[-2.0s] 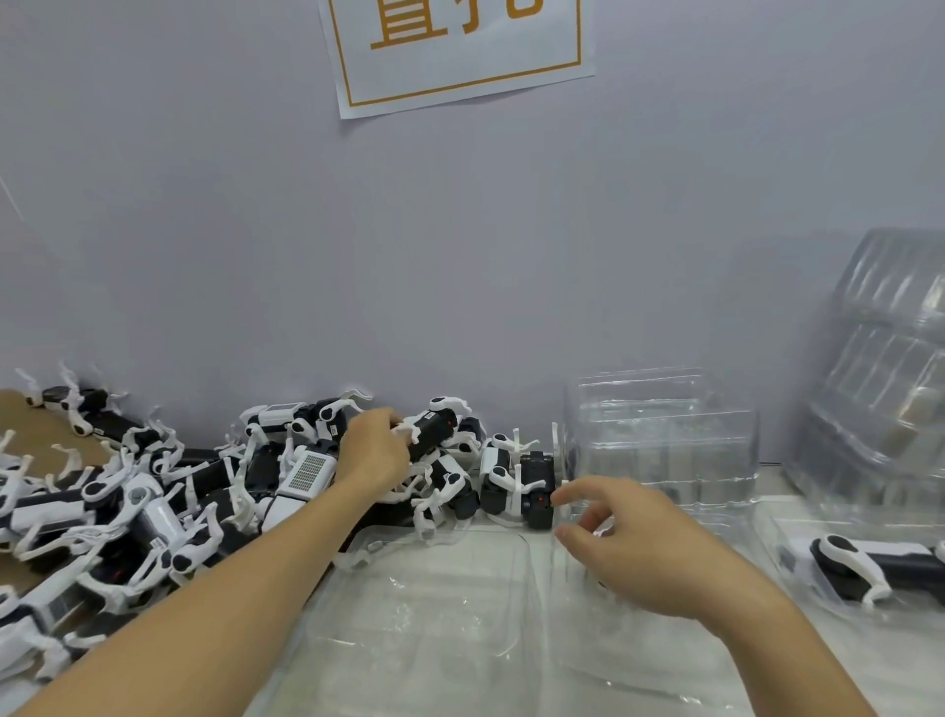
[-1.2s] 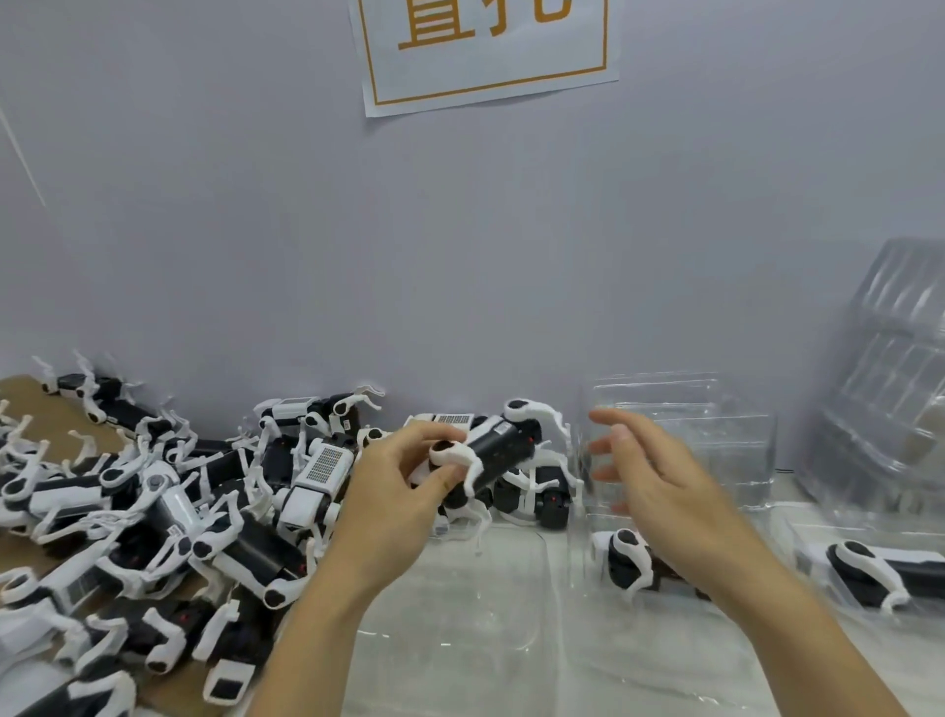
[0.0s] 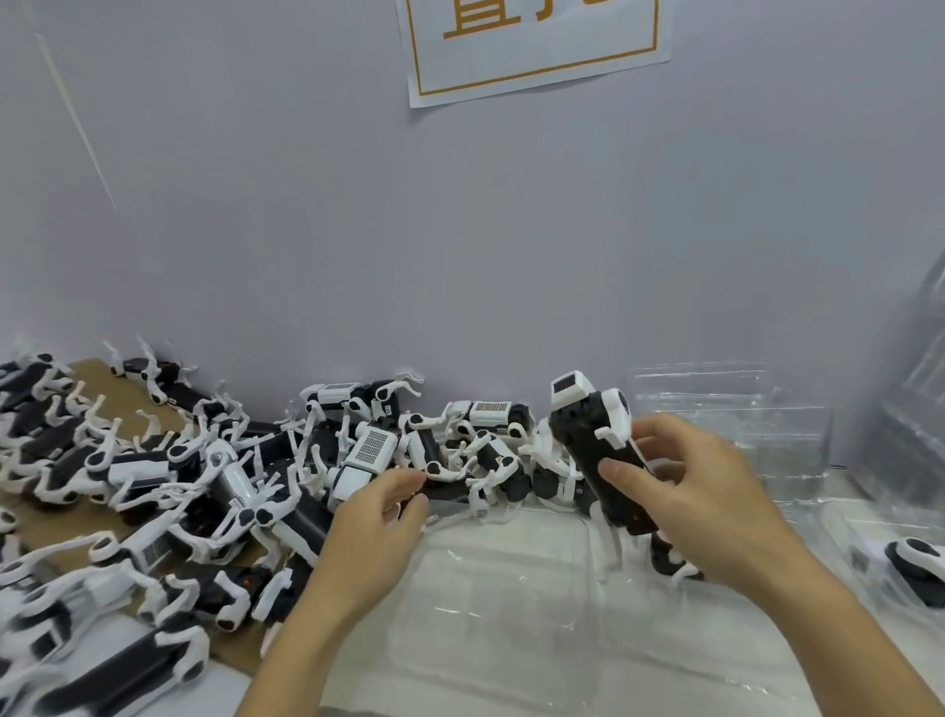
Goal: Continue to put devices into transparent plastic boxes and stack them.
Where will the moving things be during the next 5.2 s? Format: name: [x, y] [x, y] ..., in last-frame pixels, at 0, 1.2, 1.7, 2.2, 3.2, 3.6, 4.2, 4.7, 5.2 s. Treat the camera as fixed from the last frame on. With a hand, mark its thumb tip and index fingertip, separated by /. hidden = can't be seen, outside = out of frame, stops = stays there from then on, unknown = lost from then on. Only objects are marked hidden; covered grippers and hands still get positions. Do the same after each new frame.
black and white robot dog toy: [600, 455] [480, 522] [487, 534] [487, 535] [490, 545] [490, 556] [486, 553] [482, 556] [486, 545]
clear plastic tray: [495, 606] [471, 619] [472, 622] [491, 618] [501, 613] [504, 618] [499, 613] stops
left hand: [421, 495]/[432, 471] [422, 554]/[450, 500] [435, 544]/[459, 507] [446, 501]/[457, 510] [456, 516]/[449, 519] [450, 547]/[446, 513] [450, 532]/[456, 511] [440, 523]/[454, 496] [495, 574]/[487, 524]
right hand: [600, 458]/[606, 445] [455, 548]/[474, 524] [460, 558]/[464, 505] [456, 557]/[465, 511] [465, 563]/[461, 545] [476, 569]/[460, 522] [468, 573]/[461, 519] [463, 578]/[460, 544] [481, 556]/[466, 524]

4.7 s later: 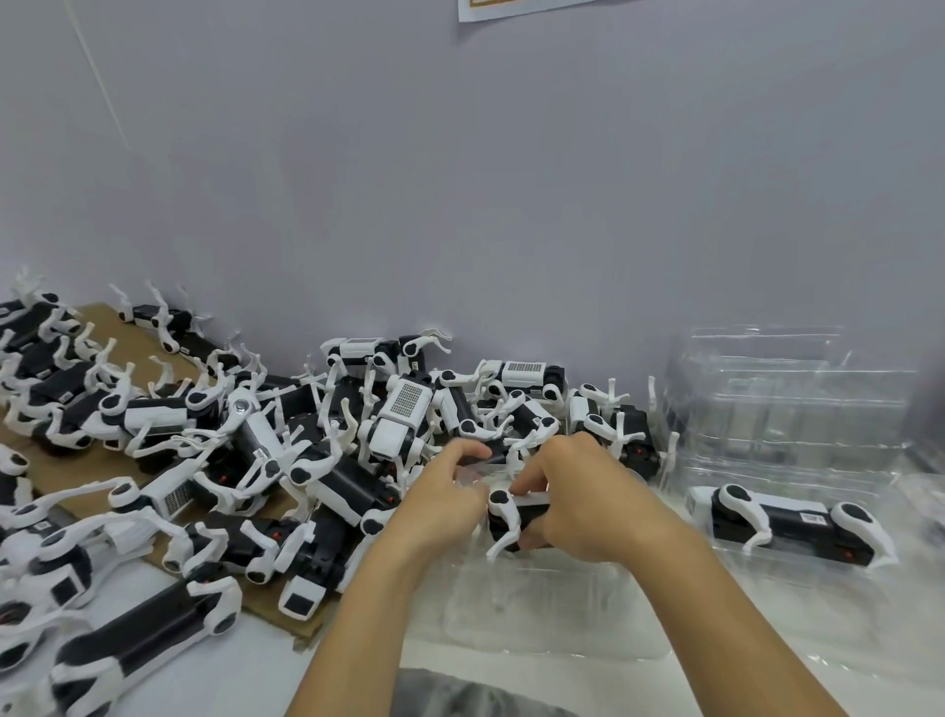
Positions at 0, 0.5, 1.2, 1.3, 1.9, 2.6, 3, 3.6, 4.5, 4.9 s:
black and white robot dog toy: [532, 516] [536, 505] [554, 518] [553, 522] [555, 523] [555, 529] [554, 525] [555, 528] [560, 518] [566, 523]
clear plastic tray: [543, 574] [553, 571] [559, 566] [556, 569] [558, 570] [556, 571] [556, 570] [559, 566] [559, 558] [565, 564]
left hand: [484, 481]/[499, 453] [548, 536]/[536, 484] [539, 536]/[530, 484] [537, 534]/[532, 484] [537, 539]/[528, 490] [525, 512]/[514, 495] [542, 534]/[516, 491] [525, 467]/[507, 453] [520, 454]/[512, 436] [603, 537]/[580, 472]
right hand: [511, 538]/[507, 503] [531, 517]/[512, 482] [582, 490]/[597, 469] [582, 494]/[597, 470] [586, 509]/[605, 494] [586, 511]/[599, 499] [594, 558]/[595, 495] [566, 484]/[591, 482] [558, 489]/[551, 439] [560, 489]/[551, 456]

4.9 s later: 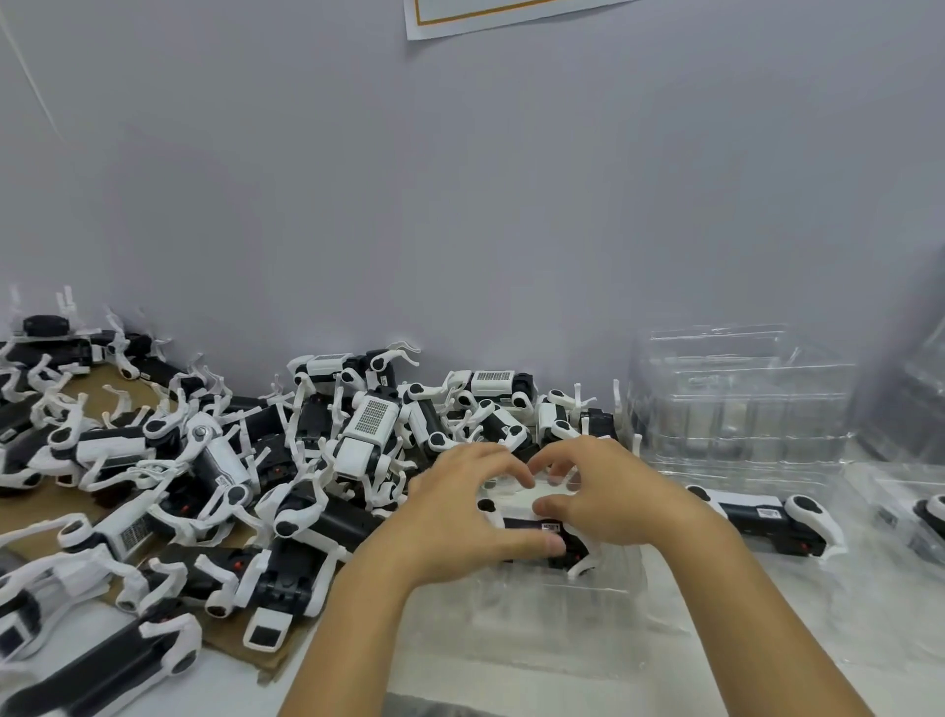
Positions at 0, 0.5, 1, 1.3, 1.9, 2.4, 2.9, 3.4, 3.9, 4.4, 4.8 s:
black and white robot dog toy: [532, 532] [537, 538] [526, 521] [524, 483] [531, 448] [528, 446] [503, 393] [490, 401] [479, 398] [479, 396] [488, 390]
clear plastic tray: [532, 574] [540, 569] [529, 549] [533, 497] [540, 460] [543, 453] [496, 406] [487, 414] [479, 410] [478, 408] [530, 394]
left hand: [565, 545]/[543, 481] [552, 615]/[540, 514] [550, 583]/[527, 500] [552, 553]/[527, 462] [557, 532]/[532, 427] [558, 528]/[533, 432] [452, 379]/[501, 385] [413, 398]/[484, 400] [418, 399]/[476, 397] [424, 390]/[480, 395] [524, 416]/[496, 386]
right hand: [526, 498]/[517, 465] [556, 450]/[542, 448] [573, 427]/[555, 425] [566, 404]/[552, 404] [548, 425]/[548, 375] [568, 390]/[567, 351] [541, 392]/[536, 379] [514, 427]/[527, 412] [500, 478]/[509, 421] [510, 454]/[507, 417] [573, 374]/[536, 389]

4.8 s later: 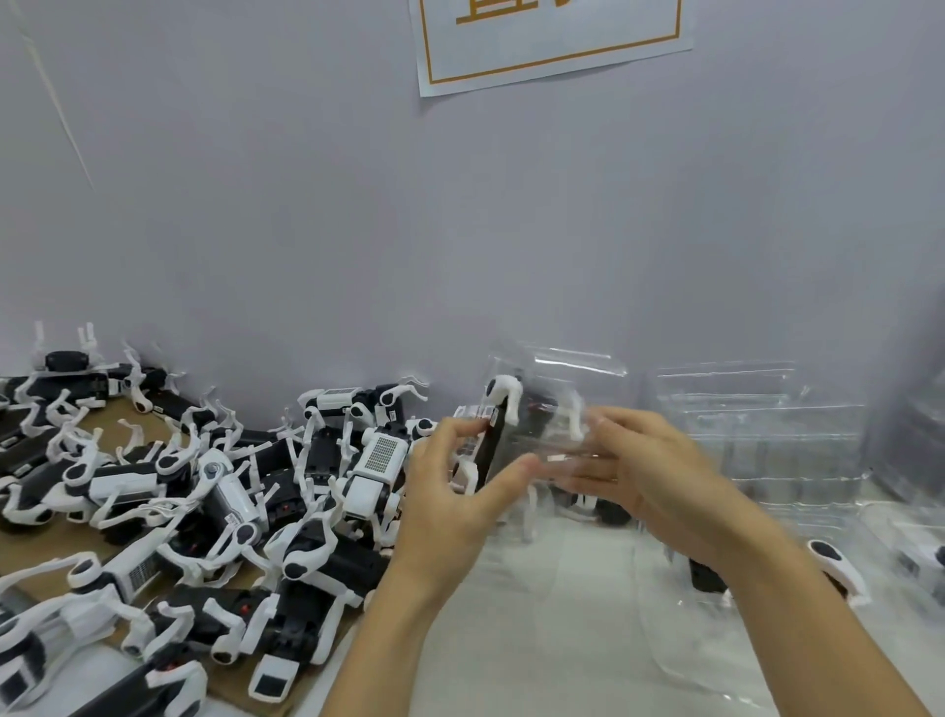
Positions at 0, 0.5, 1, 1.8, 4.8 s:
black and white robot dog toy: [498, 432] [534, 455] [524, 451] [506, 549] outside
clear plastic tray: [539, 436] [556, 462] [552, 460] [526, 569] outside
left hand: [534, 461]/[505, 428] [576, 534]/[527, 443] [569, 521]/[522, 436] [531, 621]/[526, 517] outside
right hand: [582, 416]/[545, 431] [601, 399]/[598, 408] [582, 396]/[600, 373] [575, 343]/[563, 319] unknown

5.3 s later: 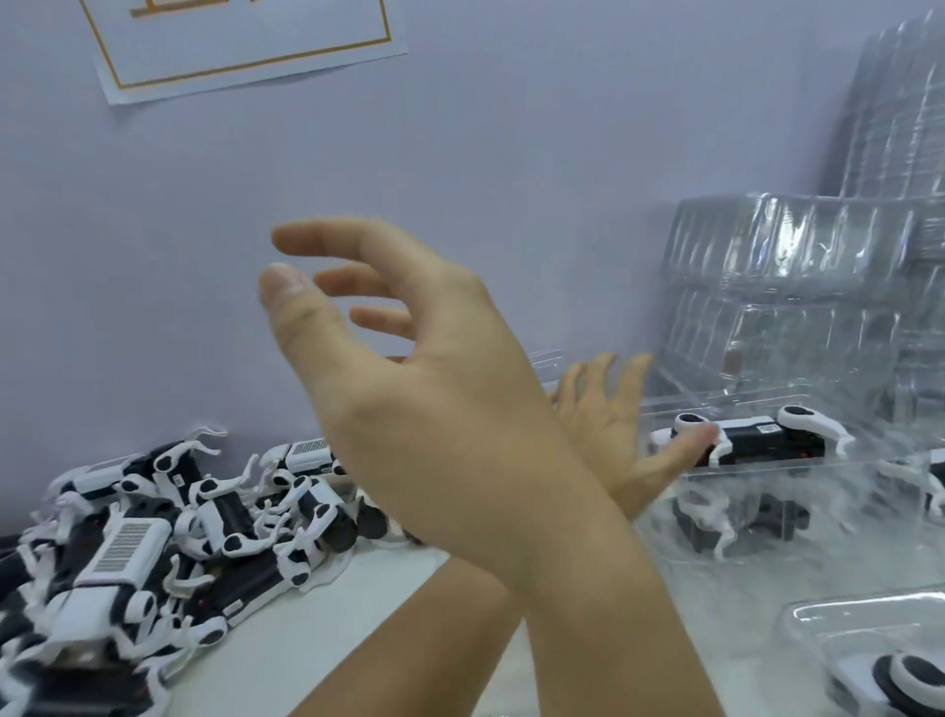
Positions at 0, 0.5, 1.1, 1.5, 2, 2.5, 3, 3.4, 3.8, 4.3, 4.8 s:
black and white robot dog toy: [739, 440] [711, 438] [711, 438] [711, 438] [711, 438] [711, 438] [711, 438] [711, 438] hidden hidden hidden
clear plastic tray: [710, 465] [638, 461] [638, 461] [638, 461] [638, 461] [638, 461] [638, 461] [638, 461] hidden hidden hidden
clear plastic tray: [543, 377] [490, 416] [407, 335] [237, 519] [270, 670] [309, 687] [309, 696] stops
black and white robot dog toy: [373, 494] [373, 494] [373, 494] [373, 494] [373, 494] [373, 494] [373, 494] [368, 496] [376, 492] [356, 410] [331, 462]

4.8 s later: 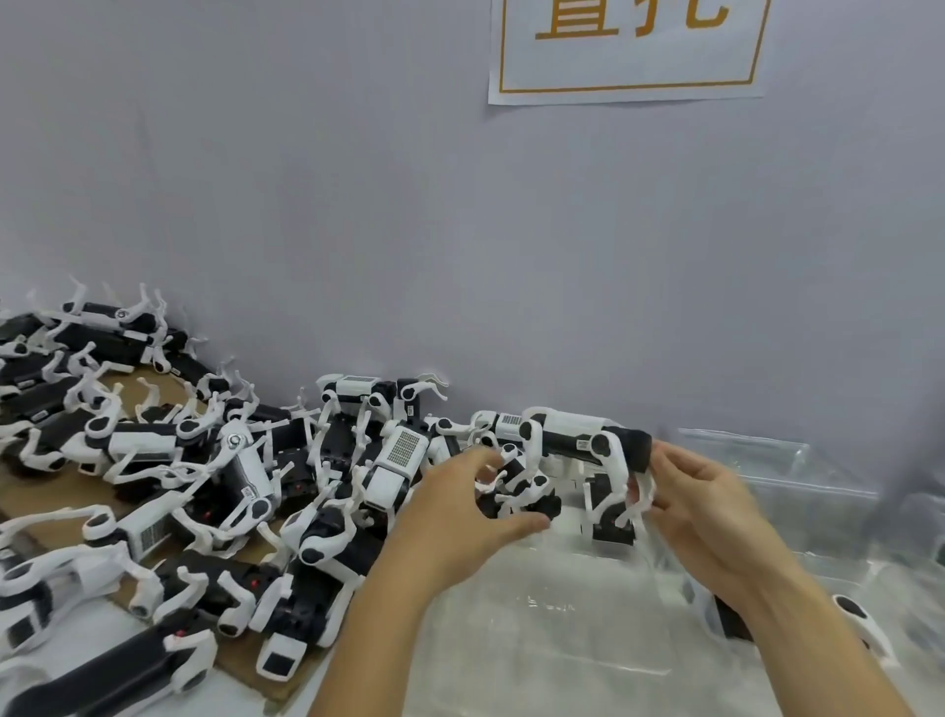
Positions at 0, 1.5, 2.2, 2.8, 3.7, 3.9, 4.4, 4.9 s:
clear plastic tray: [554, 628] [548, 641] [551, 657] [543, 668] [552, 667] [548, 658] [544, 654] [542, 650]
black and white robot dog toy: [585, 444] [576, 493] [548, 527] [536, 562] [535, 572] [539, 568] [532, 575] [533, 575]
left hand: [555, 515]/[515, 455] [456, 510]/[476, 493] [472, 538]/[505, 519] [472, 550]/[500, 523] [482, 542]/[506, 543] [488, 536]/[492, 526] [487, 541]/[485, 518] [493, 547]/[483, 519]
right hand: [641, 454]/[613, 443] [576, 493]/[556, 465] [536, 537]/[518, 492] [525, 587]/[492, 531] [520, 594]/[476, 543] [529, 592]/[487, 548] [530, 592]/[504, 571] [527, 588]/[511, 564]

